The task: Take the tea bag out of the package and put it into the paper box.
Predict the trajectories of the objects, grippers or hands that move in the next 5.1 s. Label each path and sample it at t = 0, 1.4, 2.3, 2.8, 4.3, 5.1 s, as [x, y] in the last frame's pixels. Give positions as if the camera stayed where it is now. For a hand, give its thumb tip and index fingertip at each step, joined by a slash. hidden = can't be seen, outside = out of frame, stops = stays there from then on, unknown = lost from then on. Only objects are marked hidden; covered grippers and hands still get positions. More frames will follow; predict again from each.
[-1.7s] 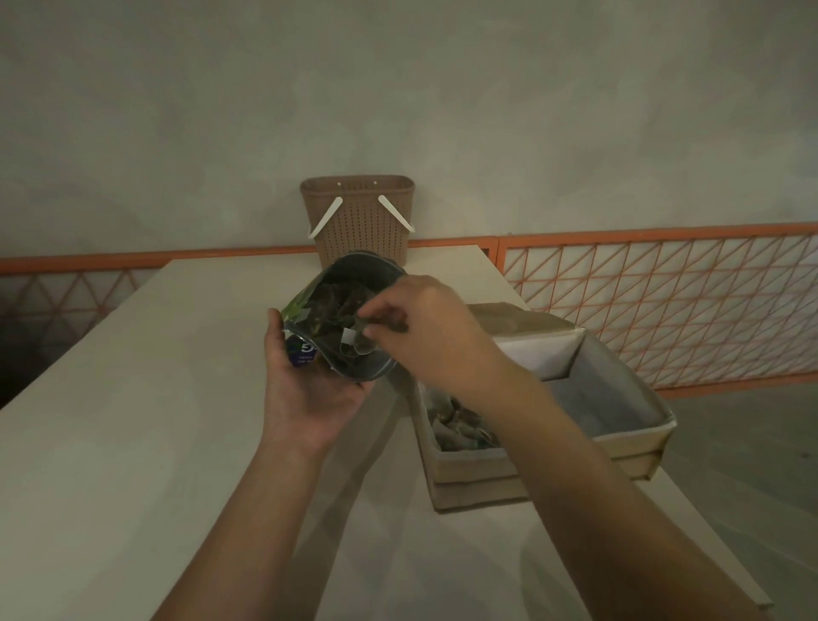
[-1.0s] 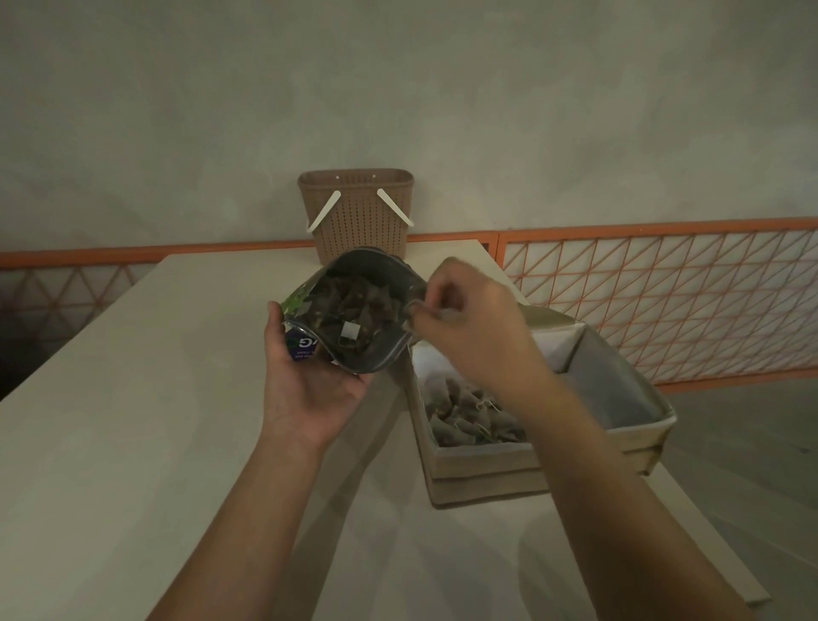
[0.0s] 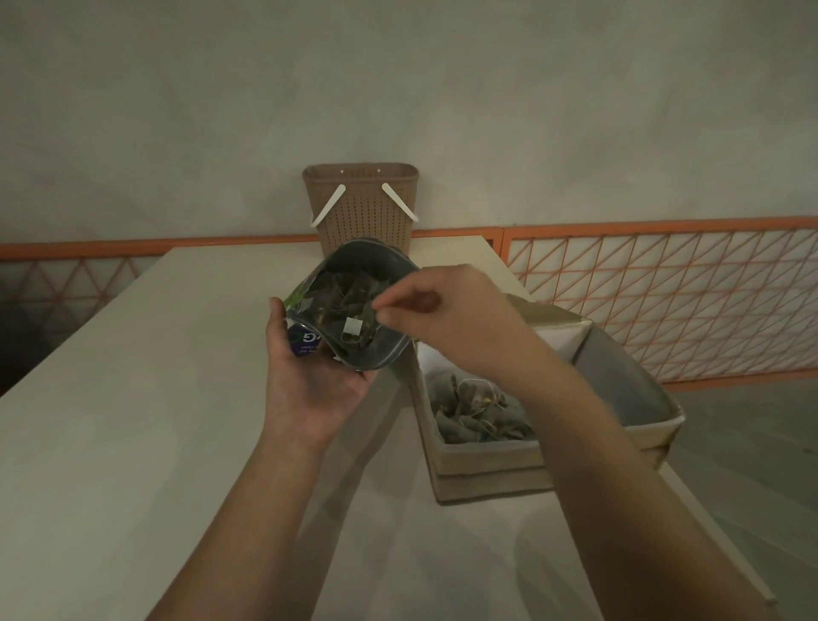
green foil tea pouch: [351, 302] [365, 300] [359, 304] [314, 300] [338, 317] [345, 306]
left hand: [284, 296]/[355, 299] [288, 294]/[350, 294] [284, 298]/[349, 298] [268, 287]/[324, 271] [272, 306]/[349, 295] [283, 304]/[351, 295]
right hand: [379, 311]/[368, 305] [449, 309]/[463, 286] [399, 277]/[413, 236] [337, 229]/[328, 219] [359, 251]/[350, 233] [353, 349]/[377, 330]

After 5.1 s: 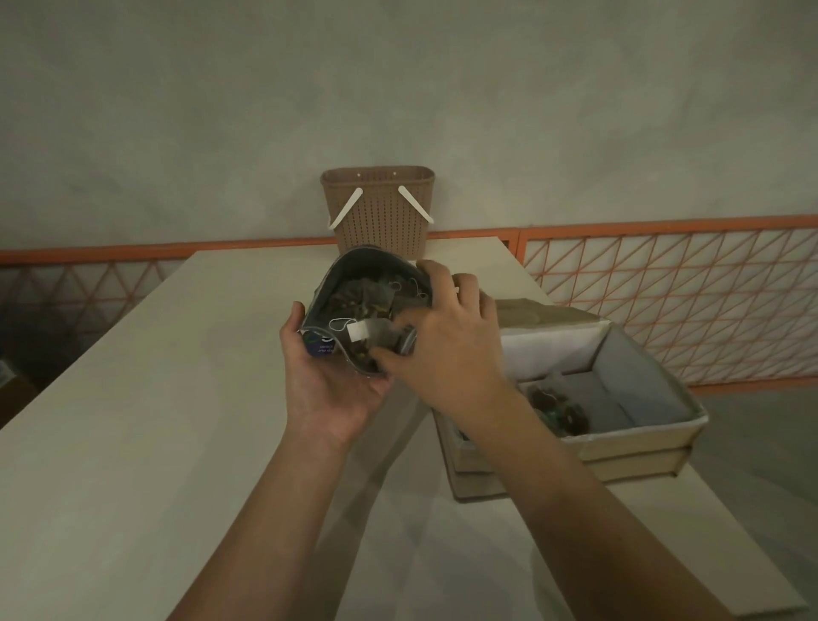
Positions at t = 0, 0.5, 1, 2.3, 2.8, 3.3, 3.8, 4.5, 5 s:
green foil tea pouch: [364, 305] [384, 302] [382, 303] [380, 301] [387, 298] [379, 304] [375, 304] [390, 306] [385, 307]
pyramid tea bag: [387, 338] [514, 281] [501, 384] hidden hidden hidden hidden hidden hidden
pyramid tea bag: hidden [378, 340] [379, 341] [486, 284] [496, 402] hidden hidden hidden hidden
pyramid tea bag: hidden hidden hidden hidden hidden [387, 333] [386, 333] [516, 340] [493, 402]
left hand: [305, 303]/[370, 295] [321, 297]/[377, 289] [324, 298]/[372, 289] [316, 298]/[369, 290] [327, 293]/[374, 287] [322, 297]/[381, 290] [324, 299]/[380, 295] [334, 301]/[374, 291] [317, 299]/[376, 288]
right hand: [372, 347]/[395, 329] [503, 285]/[523, 270] [504, 366]/[492, 356] [474, 276]/[500, 258] [497, 396]/[510, 409] [430, 310]/[432, 311] [374, 340]/[389, 322] [503, 337]/[510, 322] [487, 394]/[495, 403]

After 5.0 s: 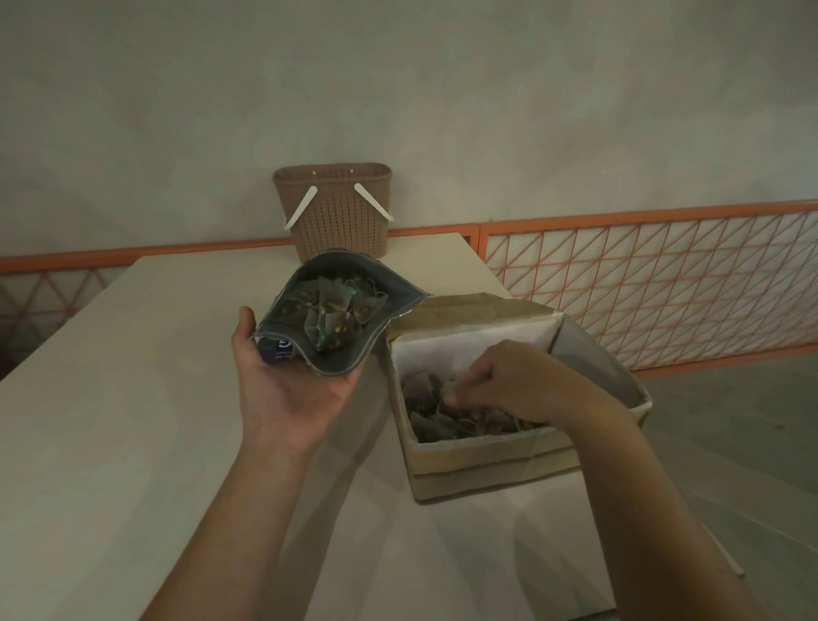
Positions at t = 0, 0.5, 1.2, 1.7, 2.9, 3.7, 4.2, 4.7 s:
green foil tea pouch: [336, 310] [308, 311] [323, 318] [341, 306] [345, 307] [345, 303] [342, 305] [317, 308]
pyramid tea bag: hidden hidden hidden [403, 264] [504, 369] hidden hidden hidden
pyramid tea bag: hidden hidden hidden [342, 317] hidden [537, 357] [490, 413] hidden
left hand: [261, 305]/[327, 291] [251, 307]/[330, 294] [260, 306]/[336, 300] [256, 300]/[324, 295] [272, 300]/[333, 291] [276, 299]/[334, 291] [272, 300]/[330, 292] [263, 305]/[332, 298]
right hand: [445, 394]/[454, 402] [319, 324]/[308, 319] [330, 351]/[342, 320] [392, 272]/[408, 260] [504, 350]/[486, 350] [537, 339]/[519, 330] [486, 402]/[489, 402] [332, 316]/[309, 312]

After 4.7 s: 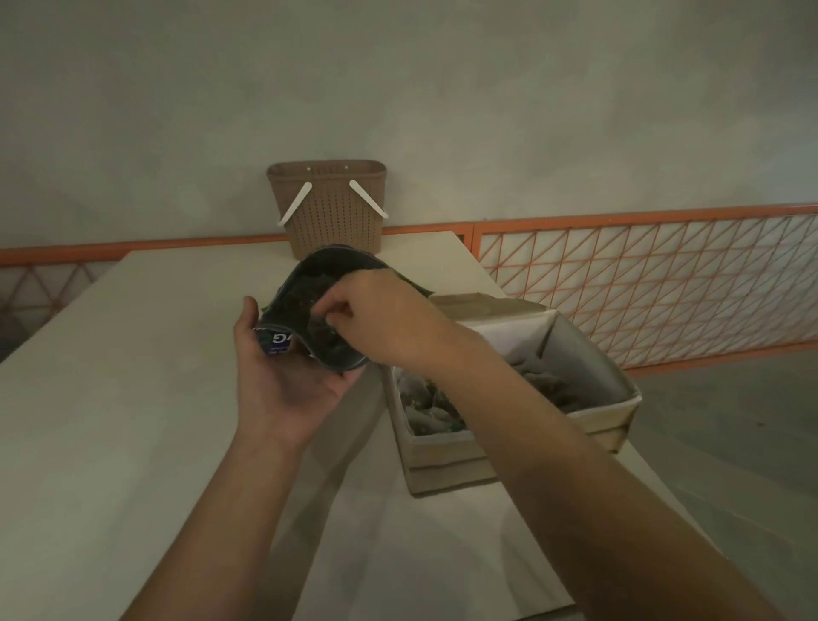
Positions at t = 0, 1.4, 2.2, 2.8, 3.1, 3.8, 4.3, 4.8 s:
green foil tea pouch: [313, 302] [341, 300] [339, 301] [340, 299] [347, 297] [342, 295] [342, 297] [296, 292]
pyramid tea bag: hidden [503, 312] [458, 374] [490, 331] [519, 346] hidden hidden hidden
pyramid tea bag: hidden hidden [348, 298] [376, 324] [491, 346] [482, 396] hidden hidden
left hand: [259, 298]/[328, 292] [261, 294]/[320, 290] [265, 293]/[329, 291] [263, 295]/[327, 293] [268, 293]/[328, 291] [268, 289]/[329, 286] [266, 289]/[328, 287] [171, 292]/[290, 271]
right hand: [329, 310]/[306, 306] [494, 274]/[490, 267] [411, 297]/[417, 318] [478, 217]/[463, 217] [500, 240]/[480, 250] [459, 368]/[461, 343] [429, 288]/[445, 272] [342, 238]/[350, 248]

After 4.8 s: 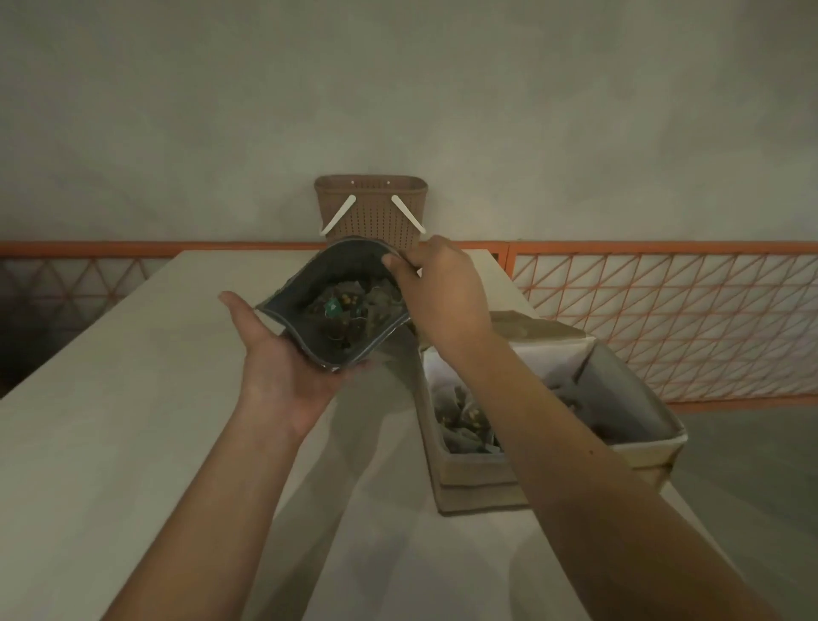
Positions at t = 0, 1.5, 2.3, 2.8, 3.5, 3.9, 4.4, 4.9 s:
green foil tea pouch: [343, 302] [333, 316] [346, 317] [345, 276] [362, 310] [364, 309] [363, 309] [382, 308]
pyramid tea bag: hidden hidden hidden hidden [359, 336] [362, 342] [367, 352] [378, 345]
left hand: [231, 294]/[338, 282] [284, 298]/[297, 314] [313, 310]/[333, 316] [327, 314]/[342, 303] [325, 320]/[368, 322] [330, 319]/[373, 324] [352, 335]/[379, 333] [352, 323]/[385, 326]
right hand: [390, 253]/[395, 263] [372, 258]/[361, 235] [360, 246]/[351, 213] [368, 216]/[351, 189] [393, 244]/[371, 224] [402, 243]/[382, 221] [393, 294]/[407, 259] [390, 345]/[398, 348]

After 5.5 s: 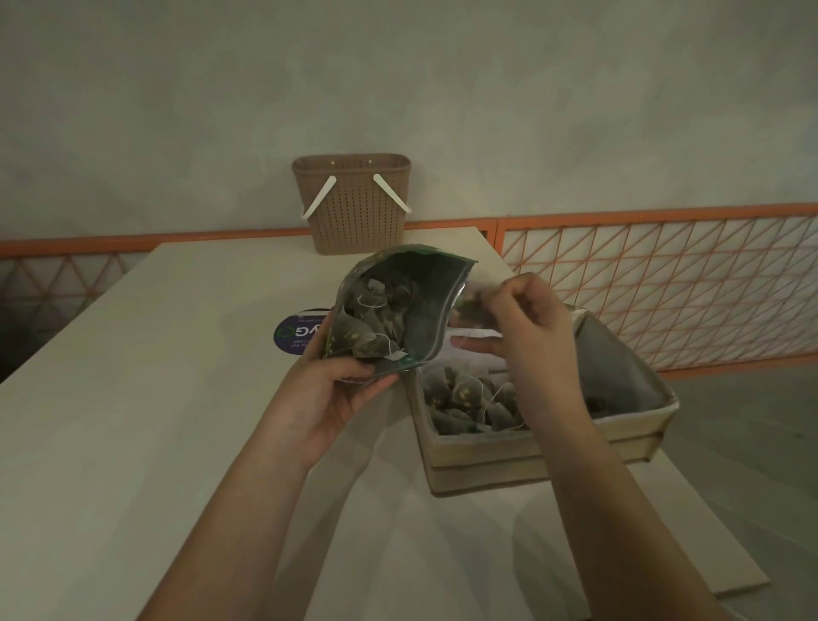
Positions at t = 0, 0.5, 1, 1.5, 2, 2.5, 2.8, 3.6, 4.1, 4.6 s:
green foil tea pouch: [396, 307] [398, 309] [398, 309] [385, 292] [382, 294] [403, 305] [399, 304] [389, 299] [398, 303] [400, 303]
pyramid tea bag: [474, 309] [525, 312] hidden hidden hidden hidden hidden hidden hidden hidden
pyramid tea bag: hidden hidden hidden [363, 328] [382, 311] [536, 236] [492, 342] hidden hidden hidden
pyramid tea bag: hidden hidden hidden hidden hidden [386, 331] [387, 331] [387, 333] [499, 258] [497, 367]
left hand: [374, 378]/[367, 314] [373, 375]/[366, 314] [372, 374]/[367, 314] [359, 335]/[370, 315] [334, 302]/[370, 306] [328, 295]/[367, 299] [328, 294]/[368, 297] [329, 294]/[370, 302] [327, 291]/[363, 294] [326, 288]/[367, 292]
right hand: [489, 290]/[485, 299] [521, 295]/[528, 298] [489, 316]/[476, 310] [376, 322]/[361, 307] [369, 326]/[385, 322] [528, 238]/[549, 237] [490, 337]/[497, 336] [379, 339]/[405, 315] [502, 258]/[517, 268] [480, 347]/[485, 346]

